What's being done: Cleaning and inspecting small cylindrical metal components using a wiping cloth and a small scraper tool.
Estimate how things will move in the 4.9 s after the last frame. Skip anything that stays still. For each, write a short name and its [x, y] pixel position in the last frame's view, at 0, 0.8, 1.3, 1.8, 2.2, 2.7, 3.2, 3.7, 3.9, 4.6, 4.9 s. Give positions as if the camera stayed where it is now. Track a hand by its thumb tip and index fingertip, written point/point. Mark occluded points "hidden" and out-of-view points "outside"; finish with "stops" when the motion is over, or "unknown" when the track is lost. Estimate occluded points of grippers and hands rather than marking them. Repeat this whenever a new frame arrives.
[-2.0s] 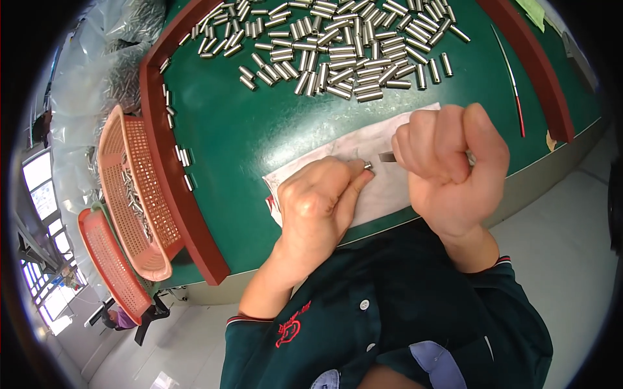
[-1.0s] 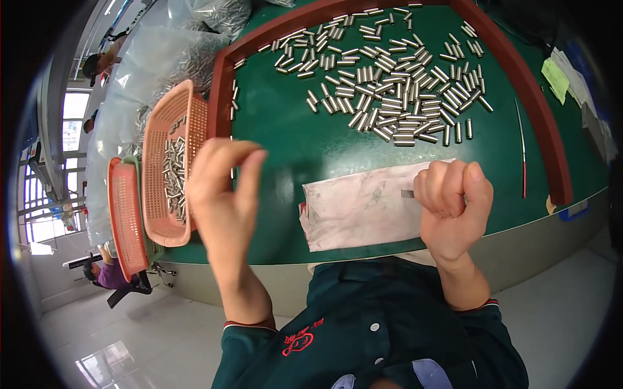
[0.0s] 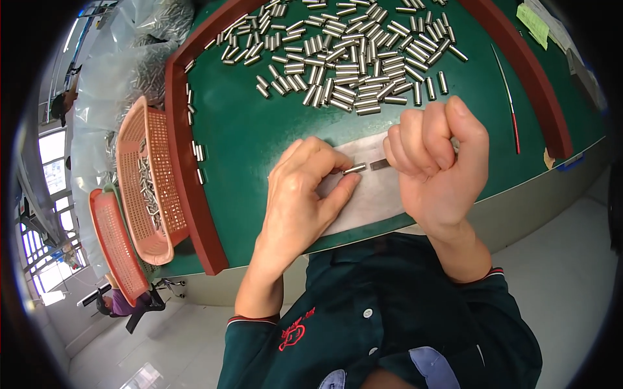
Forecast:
flat metal scraper: [380, 164] [368, 161] [371, 163] [373, 165] [377, 167] [374, 160] [364, 161] [357, 159] [350, 155] [394, 157] [395, 168]
small steel cylinder: [354, 169] [361, 168] [360, 168] [293, 137] hidden hidden hidden hidden hidden hidden [284, 168]
small steel cylinder: hidden hidden hidden hidden [316, 100] [350, 163] [351, 166] [353, 166] [353, 167] [350, 159] [290, 139]
left hand: [347, 178]/[341, 171] [352, 177]/[346, 170] [353, 175]/[347, 171] [280, 131]/[294, 134] [326, 94]/[314, 98] [338, 172]/[333, 168] [340, 172]/[337, 169] [341, 175]/[336, 172] [342, 175]/[336, 174] [339, 167]/[333, 163] [271, 140]/[283, 129]
right hand: [454, 99]/[447, 160] [438, 99]/[431, 158] [396, 107]/[400, 172] [425, 96]/[421, 158] [418, 99]/[416, 161] [434, 97]/[430, 157] [425, 88]/[425, 155] [414, 99]/[414, 153] [418, 94]/[413, 163] [453, 94]/[448, 148] [457, 113]/[446, 168]

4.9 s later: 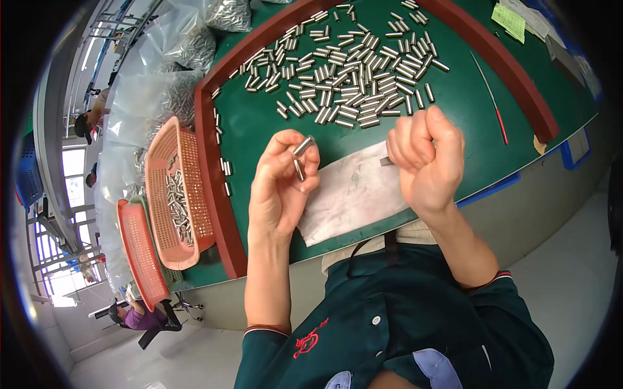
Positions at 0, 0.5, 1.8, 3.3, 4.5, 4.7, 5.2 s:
flat metal scraper: [386, 161] [386, 156] [369, 163] [387, 161] [385, 159] [376, 160] [364, 163]
small steel cylinder: [345, 124] [346, 118] [363, 177] [361, 173] hidden hidden hidden
left hand: [288, 147]/[297, 140] [344, 120]/[332, 135] [354, 185]/[349, 183] [354, 180]/[346, 180] [334, 176]/[330, 172] [344, 191]/[338, 183] [351, 186]/[345, 185]
right hand: [430, 109]/[430, 157] [427, 105]/[430, 152] [402, 96]/[413, 148] [440, 103]/[437, 155] [441, 102]/[443, 153] [423, 96]/[428, 149] [405, 99]/[413, 150]

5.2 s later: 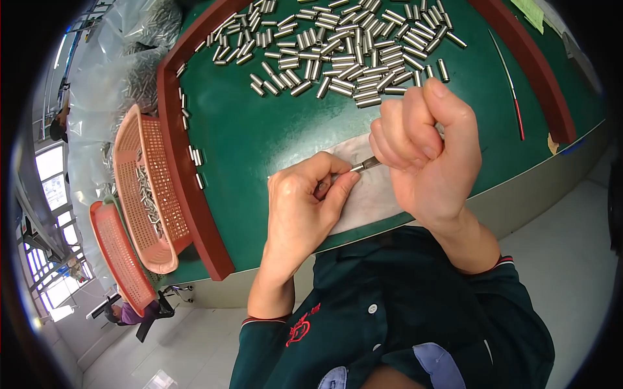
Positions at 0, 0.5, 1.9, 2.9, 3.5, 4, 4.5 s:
flat metal scraper: [371, 162] [367, 162] [402, 162] [378, 160] [374, 160] [367, 158] hidden
small steel cylinder: [301, 88] [301, 88] [302, 88] [362, 168] stops
left hand: [346, 177]/[339, 176] [348, 178]/[339, 180] [294, 95]/[285, 100] [351, 176]/[344, 176] stops
right hand: [431, 82]/[435, 150] [428, 80]/[432, 150] [469, 90]/[465, 151] [439, 79]/[443, 146] [436, 80]/[439, 150] [432, 81]/[436, 151] unknown

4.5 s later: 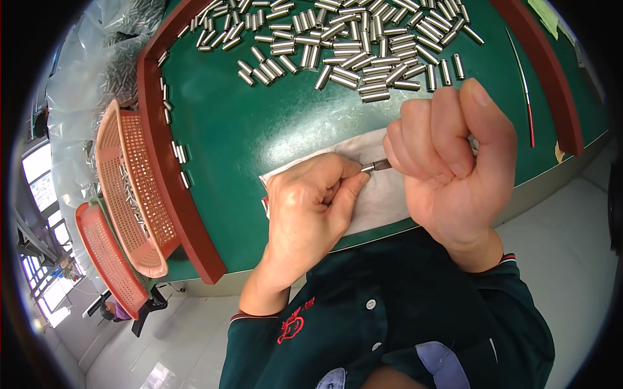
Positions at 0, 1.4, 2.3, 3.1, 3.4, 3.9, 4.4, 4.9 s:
flat metal scraper: hidden [409, 179] [410, 174] [395, 169] [387, 170] [383, 168] [378, 167] [395, 171]
small steel cylinder: [367, 167] [155, 215] hidden hidden hidden hidden hidden hidden
small steel cylinder: [261, 77] [261, 77] [257, 85] [357, 168] [365, 166] [365, 166] [368, 168] [362, 165]
left hand: [352, 177]/[347, 179] [159, 218]/[157, 215] [254, 97]/[255, 81] [355, 175]/[350, 166] [356, 174]/[351, 171] [356, 176]/[350, 168] [358, 179]/[352, 173] [358, 176]/[352, 173]

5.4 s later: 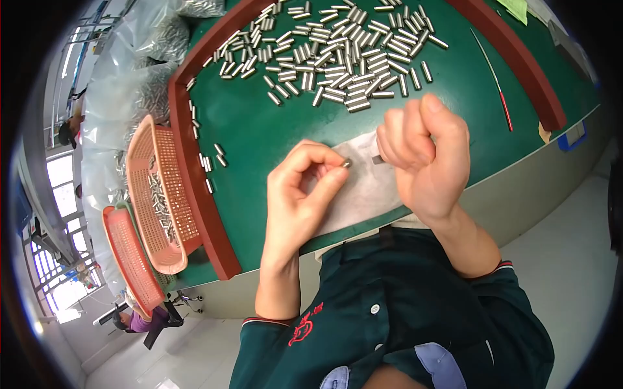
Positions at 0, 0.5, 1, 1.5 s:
small steel cylinder: [346, 164] [289, 155] hidden hidden
small steel cylinder: [219, 149] [219, 149] [219, 150] [307, 130]
small steel cylinder: [221, 160] [221, 160] [211, 172] hidden
left hand: [338, 168]/[334, 161] [265, 145]/[288, 142] [213, 158]/[208, 163] [293, 140]/[288, 136]

